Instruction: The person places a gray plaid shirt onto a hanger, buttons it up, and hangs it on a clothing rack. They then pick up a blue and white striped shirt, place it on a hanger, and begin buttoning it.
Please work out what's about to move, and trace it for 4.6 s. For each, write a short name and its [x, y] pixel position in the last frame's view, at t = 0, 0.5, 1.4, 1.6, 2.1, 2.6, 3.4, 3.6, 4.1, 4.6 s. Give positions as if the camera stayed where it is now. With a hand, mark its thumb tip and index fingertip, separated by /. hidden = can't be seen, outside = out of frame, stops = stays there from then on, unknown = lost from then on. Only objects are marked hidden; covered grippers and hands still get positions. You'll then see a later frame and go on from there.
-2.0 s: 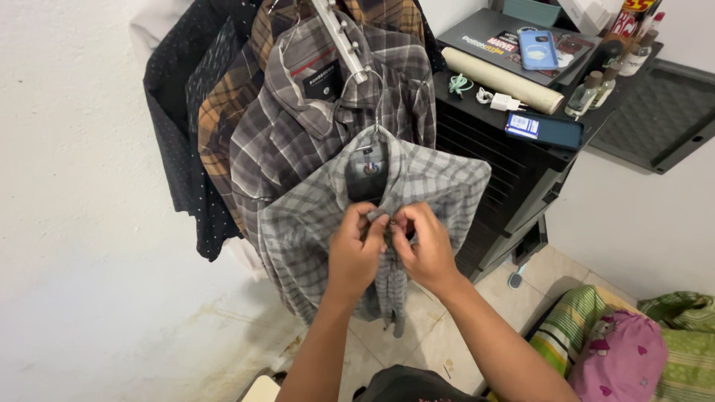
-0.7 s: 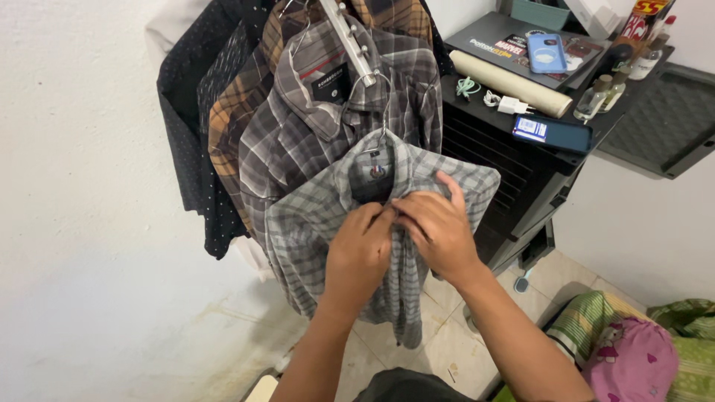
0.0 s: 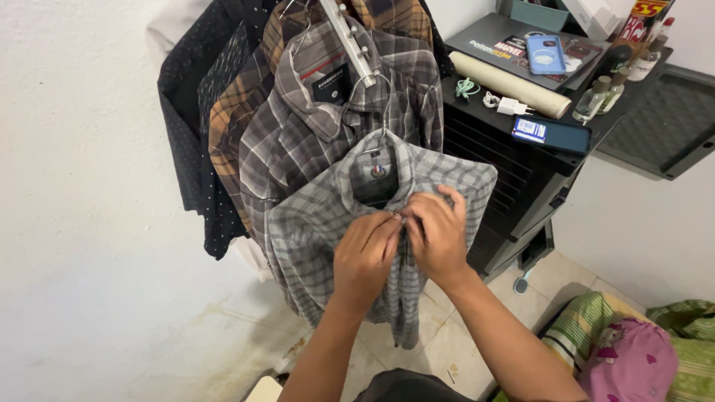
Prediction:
light gray plaid shirt: [378, 229] [381, 228] [381, 224] [375, 220] [369, 217] [371, 220] [371, 219] [371, 220] stops
left hand: [398, 229]/[395, 219] [400, 218]/[398, 210] [404, 225]/[400, 215] [406, 220]/[395, 207] [375, 225]/[370, 213] [413, 231]/[407, 226] [412, 227]/[406, 224] [404, 234]/[399, 232] [406, 241]/[407, 235] [408, 239]/[404, 234]
right hand: [406, 218]/[406, 214] [411, 214]/[415, 210] [416, 219]/[419, 212] [422, 217]/[423, 211] [399, 223]/[410, 209] [429, 230]/[418, 231] [433, 233]/[421, 235] [430, 235]/[422, 232] [415, 239]/[423, 230] [418, 236]/[420, 231]

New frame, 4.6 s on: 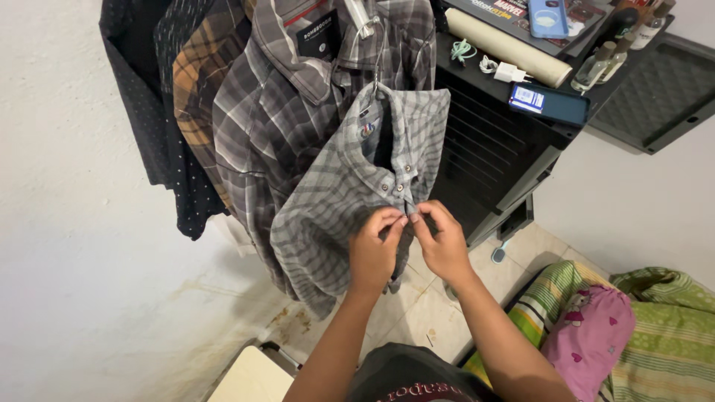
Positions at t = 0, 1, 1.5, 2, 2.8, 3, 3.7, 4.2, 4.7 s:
light gray plaid shirt: [357, 198] [357, 197] [353, 196] [348, 199] [352, 199] [352, 195] [355, 192] [369, 205] [361, 216]
left hand: [403, 219]/[399, 213] [403, 219]/[398, 213] [386, 215]/[384, 207] [382, 220]/[381, 211] [387, 221]/[387, 216] [387, 235]/[381, 227] [402, 249]/[396, 245] [412, 275]/[407, 267] [391, 295]/[390, 285]
right hand: [413, 216]/[415, 210] [406, 221]/[411, 213] [397, 222]/[399, 215] [393, 222]/[396, 215] [398, 244]/[398, 235] [399, 240]/[399, 238] [419, 250]/[417, 247] [420, 276]/[422, 271] [404, 293]/[404, 287]

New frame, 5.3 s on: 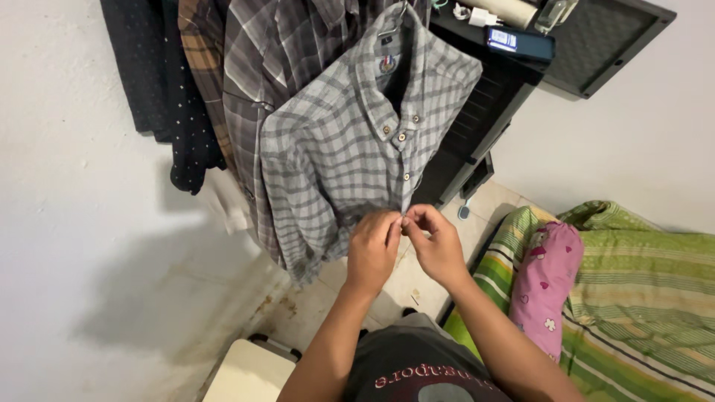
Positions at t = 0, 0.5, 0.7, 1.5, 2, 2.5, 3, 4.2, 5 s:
left hand: [399, 223]/[397, 217] [397, 219]/[393, 211] [395, 220]/[393, 214] [387, 224]/[388, 217] [392, 242]/[383, 238] [391, 241]/[386, 238] [388, 241]/[385, 237] [389, 239]/[387, 236] [392, 244]/[394, 242]
right hand: [404, 221]/[404, 218] [406, 224]/[404, 220] [407, 223]/[404, 221] [400, 241]/[399, 231] [403, 243]/[398, 242] [408, 240]/[398, 244] [404, 243]/[396, 242] [394, 246]/[397, 241] [401, 245]/[397, 246]

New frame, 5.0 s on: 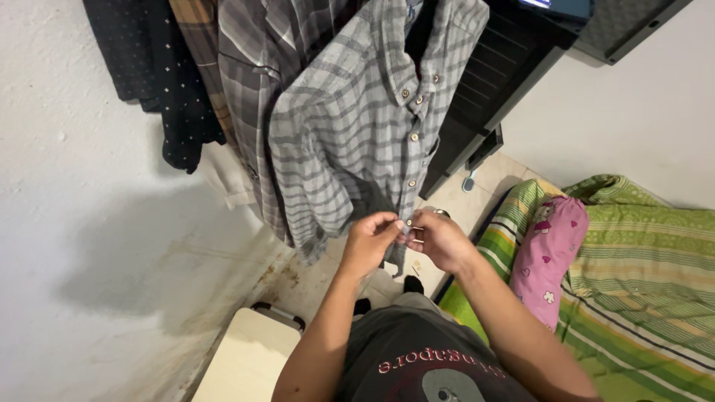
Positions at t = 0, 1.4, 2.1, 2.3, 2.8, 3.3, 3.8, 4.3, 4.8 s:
right hand: [409, 223]/[405, 224] [414, 235]/[412, 235] [409, 235]/[406, 239] [409, 236]/[406, 235] [410, 236]/[403, 238] [408, 233]/[407, 234] [405, 232]/[408, 229] [405, 231]/[406, 232] [410, 233]/[412, 233]

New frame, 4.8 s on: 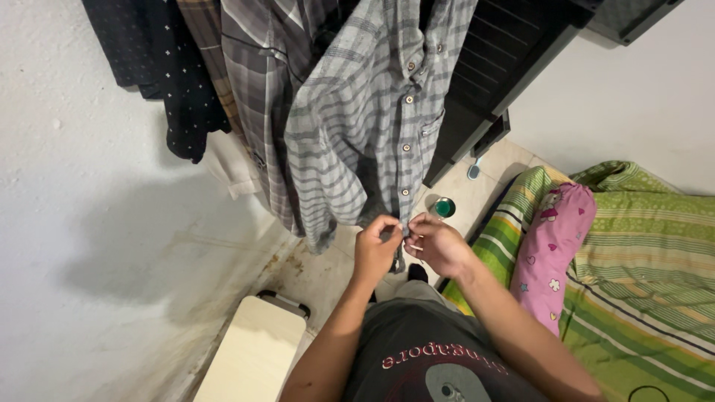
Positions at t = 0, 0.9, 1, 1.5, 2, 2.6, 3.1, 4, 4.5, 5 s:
light gray plaid shirt: [369, 123] [369, 133] [365, 135] [357, 154] [344, 182] [333, 225] [336, 236] [336, 238] [342, 225] [335, 221]
left hand: [400, 227]/[397, 225] [398, 265]/[396, 259] [405, 276]/[401, 268] [409, 310]/[404, 301] [368, 351]/[366, 345] [347, 366]/[348, 359] [356, 372]/[352, 357] [344, 369]/[341, 362] [344, 369]/[342, 361] [340, 352]/[340, 349]
right hand: [413, 227]/[415, 227] [408, 263]/[405, 264] [411, 265]/[407, 268] [417, 304]/[414, 302] [384, 350]/[380, 348] [368, 366]/[367, 361] [362, 362]/[368, 359] [357, 360]/[358, 355] [358, 366]/[356, 366] [336, 390]/[352, 373]

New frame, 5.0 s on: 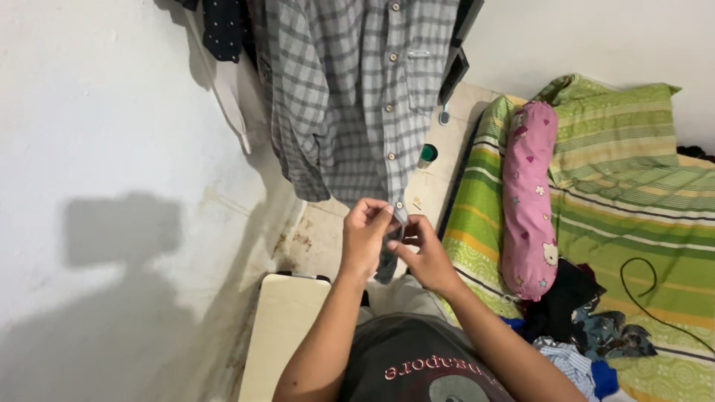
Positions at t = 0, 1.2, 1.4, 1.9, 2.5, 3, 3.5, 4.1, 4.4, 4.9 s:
light gray plaid shirt: [360, 98] [353, 93] [352, 93] [356, 91] [352, 83] [348, 76] [353, 70] [356, 74] [347, 71] [361, 54]
left hand: [389, 209]/[388, 208] [394, 239]/[391, 234] [394, 236]/[390, 232] [391, 233]/[387, 229] [388, 233]/[386, 230] [385, 233]/[382, 230] [386, 238]/[385, 235] [388, 240]/[389, 233] [382, 233]/[380, 231] [381, 208]/[381, 204]
right hand: [393, 242]/[402, 227] [405, 236]/[399, 240] [404, 237]/[399, 238] [399, 237]/[398, 239] [392, 235]/[393, 235] [390, 235]/[392, 234] [390, 242]/[394, 237] [391, 239]/[398, 231] [395, 234]/[393, 237] [395, 208]/[390, 204]

